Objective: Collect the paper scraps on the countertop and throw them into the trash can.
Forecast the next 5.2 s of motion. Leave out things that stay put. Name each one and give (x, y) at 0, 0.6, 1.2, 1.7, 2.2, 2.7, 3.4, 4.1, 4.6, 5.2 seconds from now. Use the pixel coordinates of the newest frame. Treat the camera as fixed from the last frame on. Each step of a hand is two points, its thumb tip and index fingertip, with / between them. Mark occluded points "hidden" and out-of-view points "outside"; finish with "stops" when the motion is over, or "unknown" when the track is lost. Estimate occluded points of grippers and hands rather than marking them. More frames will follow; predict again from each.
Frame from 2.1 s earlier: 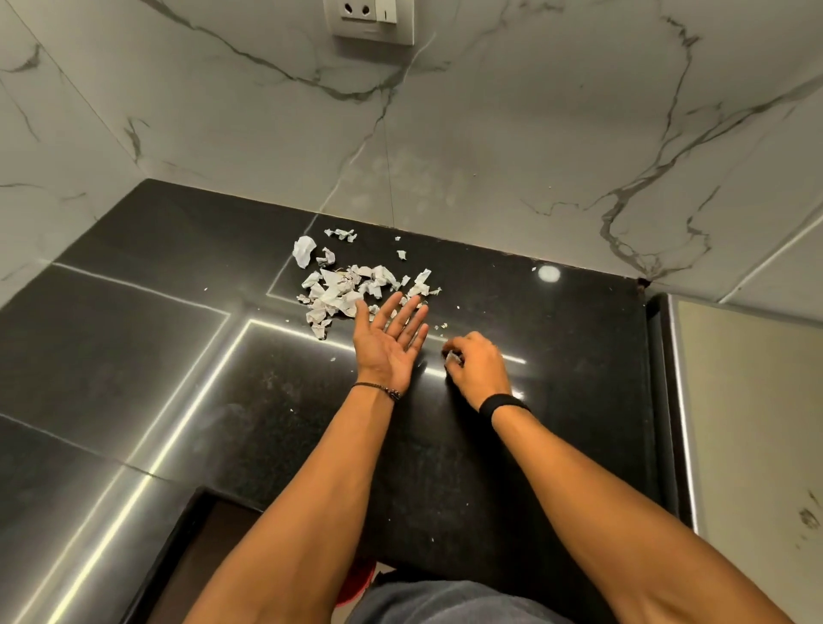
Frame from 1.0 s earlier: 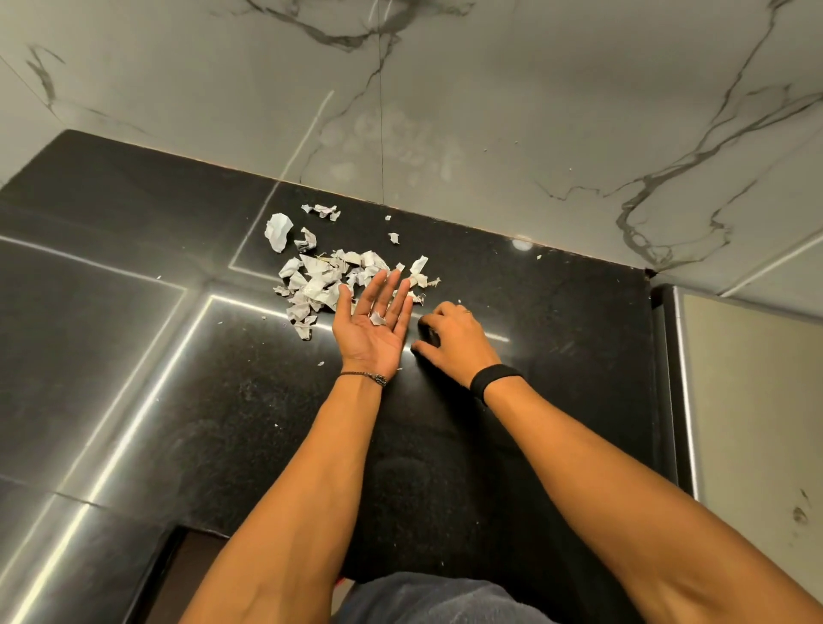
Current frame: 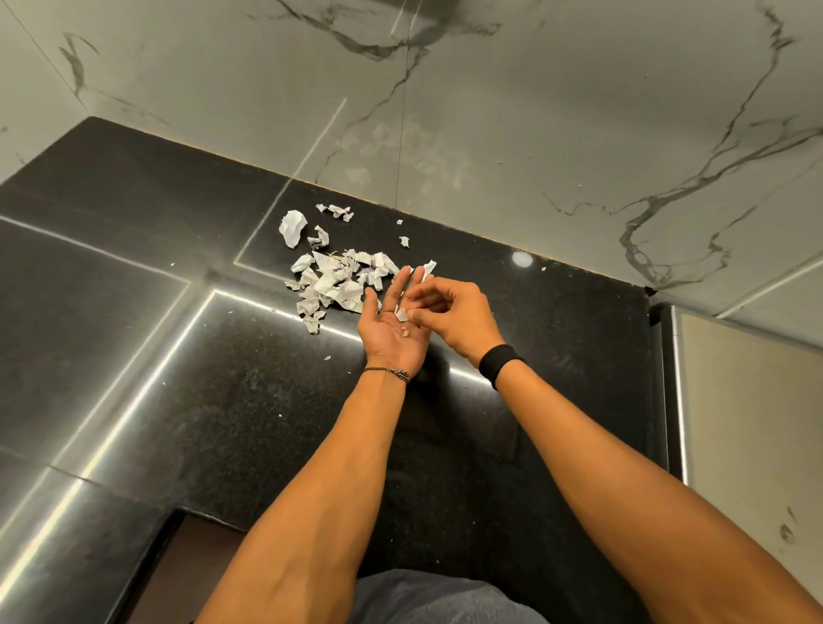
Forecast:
handful of white paper scraps: (403, 318) (380, 298) (381, 301) (382, 302) (375, 310) (362, 304) (370, 320) (381, 311) (358, 277) (365, 282)
left hand: (375, 286)/(413, 276) (352, 267)/(390, 259) (355, 268)/(390, 262) (370, 277)/(400, 261) (357, 276)/(387, 263) (341, 269)/(369, 257) (345, 287)/(375, 272) (356, 284)/(383, 266) (325, 247)/(360, 236) (332, 253)/(366, 241)
right hand: (414, 315)/(409, 296) (435, 296)/(436, 274) (440, 304)/(431, 297) (397, 307)/(387, 288) (424, 275)/(418, 257) (396, 314)/(398, 299) (403, 294)/(403, 288) (405, 281)/(396, 272) (401, 242)/(392, 223) (411, 276)/(405, 276)

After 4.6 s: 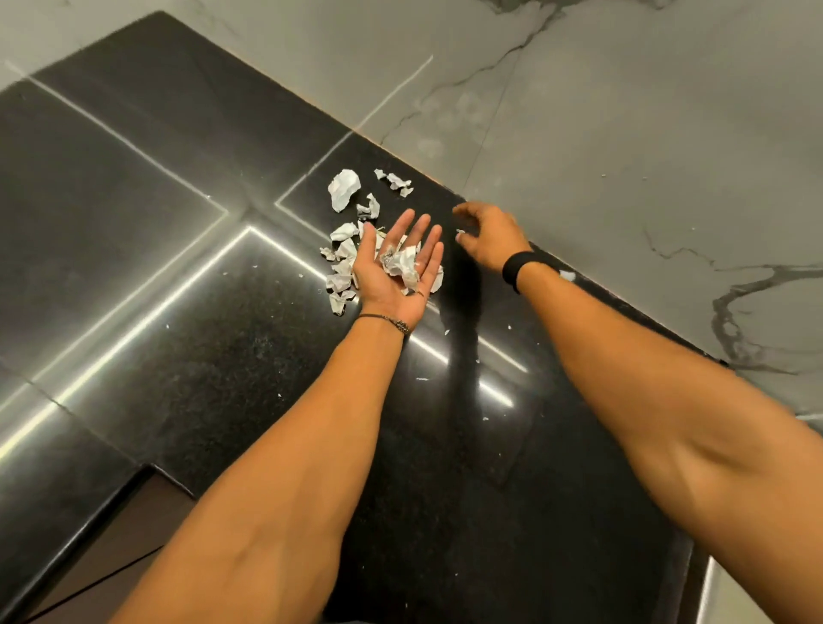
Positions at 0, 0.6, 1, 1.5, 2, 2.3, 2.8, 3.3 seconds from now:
handful of white paper scraps: (401, 265) (410, 273) (401, 295) (366, 308) (363, 304) (374, 307) (397, 300) (405, 318)
left hand: (374, 223)/(416, 220) (381, 232)/(422, 228) (373, 251)/(413, 242) (341, 268)/(382, 253) (339, 262)/(380, 253) (349, 262)/(389, 252) (376, 264)/(415, 247) (389, 266)/(425, 260)
right hand: (459, 237)/(455, 212) (459, 279)/(452, 276) (419, 276)/(420, 269) (419, 290)/(431, 261) (435, 317)/(423, 303) (443, 298)/(440, 283) (392, 323)/(395, 274) (453, 286)/(458, 261)

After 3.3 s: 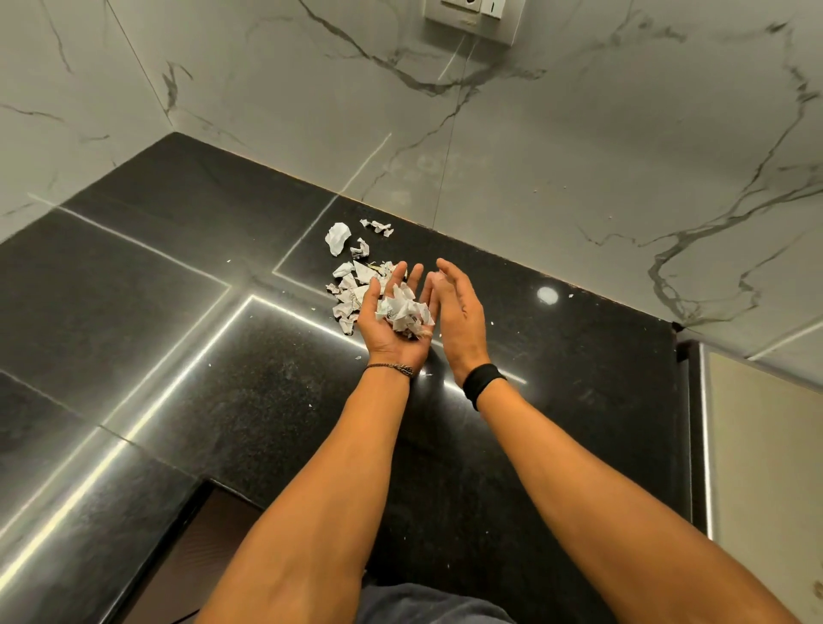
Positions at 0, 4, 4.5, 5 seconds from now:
handful of white paper scraps: (404, 311) (316, 538) stops
left hand: (385, 281)/(411, 273) outside/(239, 567) (247, 367)/(310, 339) (280, 278)/(331, 272)

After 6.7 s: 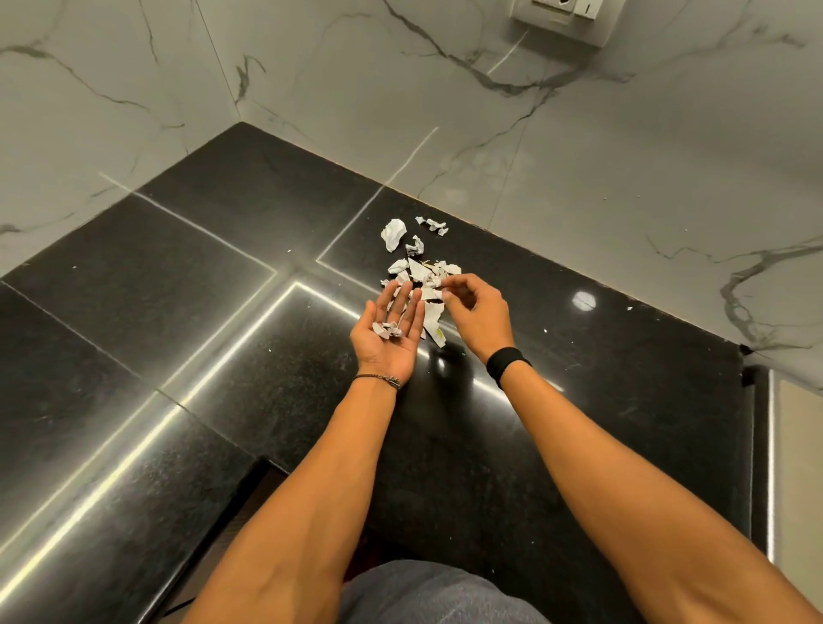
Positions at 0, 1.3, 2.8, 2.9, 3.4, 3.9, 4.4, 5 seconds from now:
bunch of torn white paper scraps: (387, 331) (384, 317) (382, 344) (378, 344) (352, 344) (348, 339) (371, 343) (374, 366)
left hand: (378, 303)/(402, 289) (366, 298)/(402, 291) (354, 314)/(400, 307) (351, 315)/(393, 304) (321, 318)/(358, 308) (319, 308)/(356, 299) (343, 312)/(385, 301) (343, 337)/(385, 324)
right hand: (448, 296)/(442, 285) (391, 337)/(392, 329) (391, 337)/(386, 313) (378, 347)/(379, 314) (404, 299)/(403, 291) (405, 331)/(394, 329) (382, 330)/(379, 309) (421, 374)/(424, 355)

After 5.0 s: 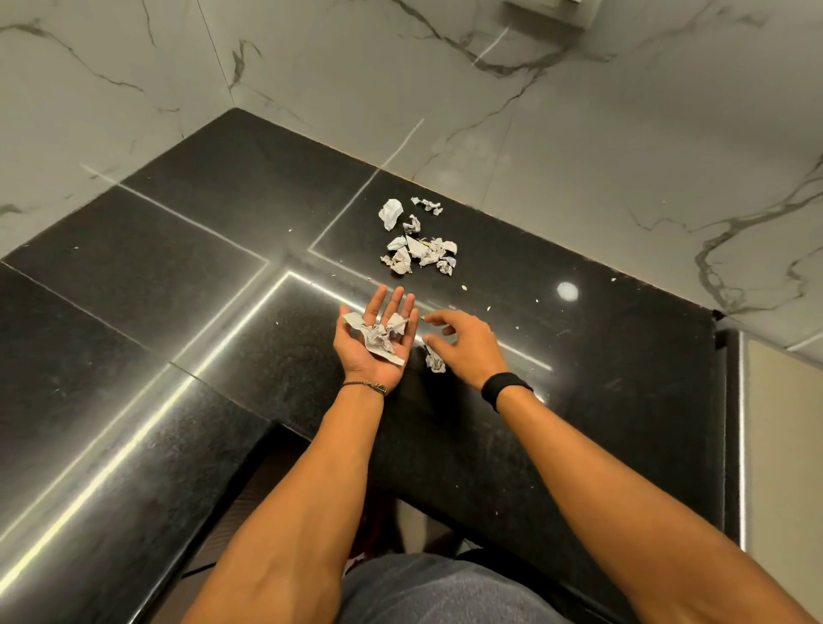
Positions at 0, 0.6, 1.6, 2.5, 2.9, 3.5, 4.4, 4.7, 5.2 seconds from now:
bunch of torn white paper scraps: (378, 336) (386, 340) (372, 315) (415, 303) (406, 295) (406, 296) (416, 295) (410, 289) (397, 272)
left hand: (350, 306)/(389, 294) (357, 307)/(397, 301) (347, 285)/(379, 281) (395, 277)/(426, 266) (383, 270)/(417, 260) (383, 269)/(417, 261) (398, 271)/(428, 258) (391, 262)/(422, 251) (376, 247)/(406, 236)
right hand: (425, 338)/(427, 321) (404, 327)/(410, 304) (423, 314)/(420, 304) (436, 289)/(434, 276) (473, 283)/(468, 273) (467, 277)/(462, 274) (437, 280)/(441, 266) (459, 262)/(457, 253) (440, 268)/(432, 236)

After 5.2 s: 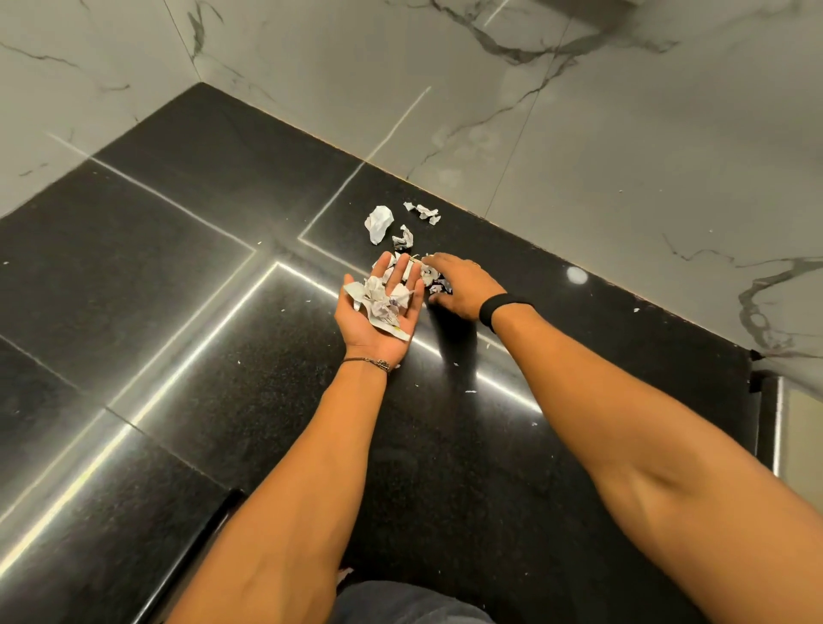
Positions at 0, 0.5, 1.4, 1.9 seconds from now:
bunch of torn white paper scraps: (381, 304) (385, 314) (404, 329) (398, 352)
left hand: (356, 275)/(393, 259) (357, 286)/(395, 271) (378, 300)/(412, 282) (367, 321)/(412, 302)
right hand: (433, 296)/(425, 256) (457, 310)/(452, 306) (425, 291)/(413, 294) (474, 316)/(445, 310)

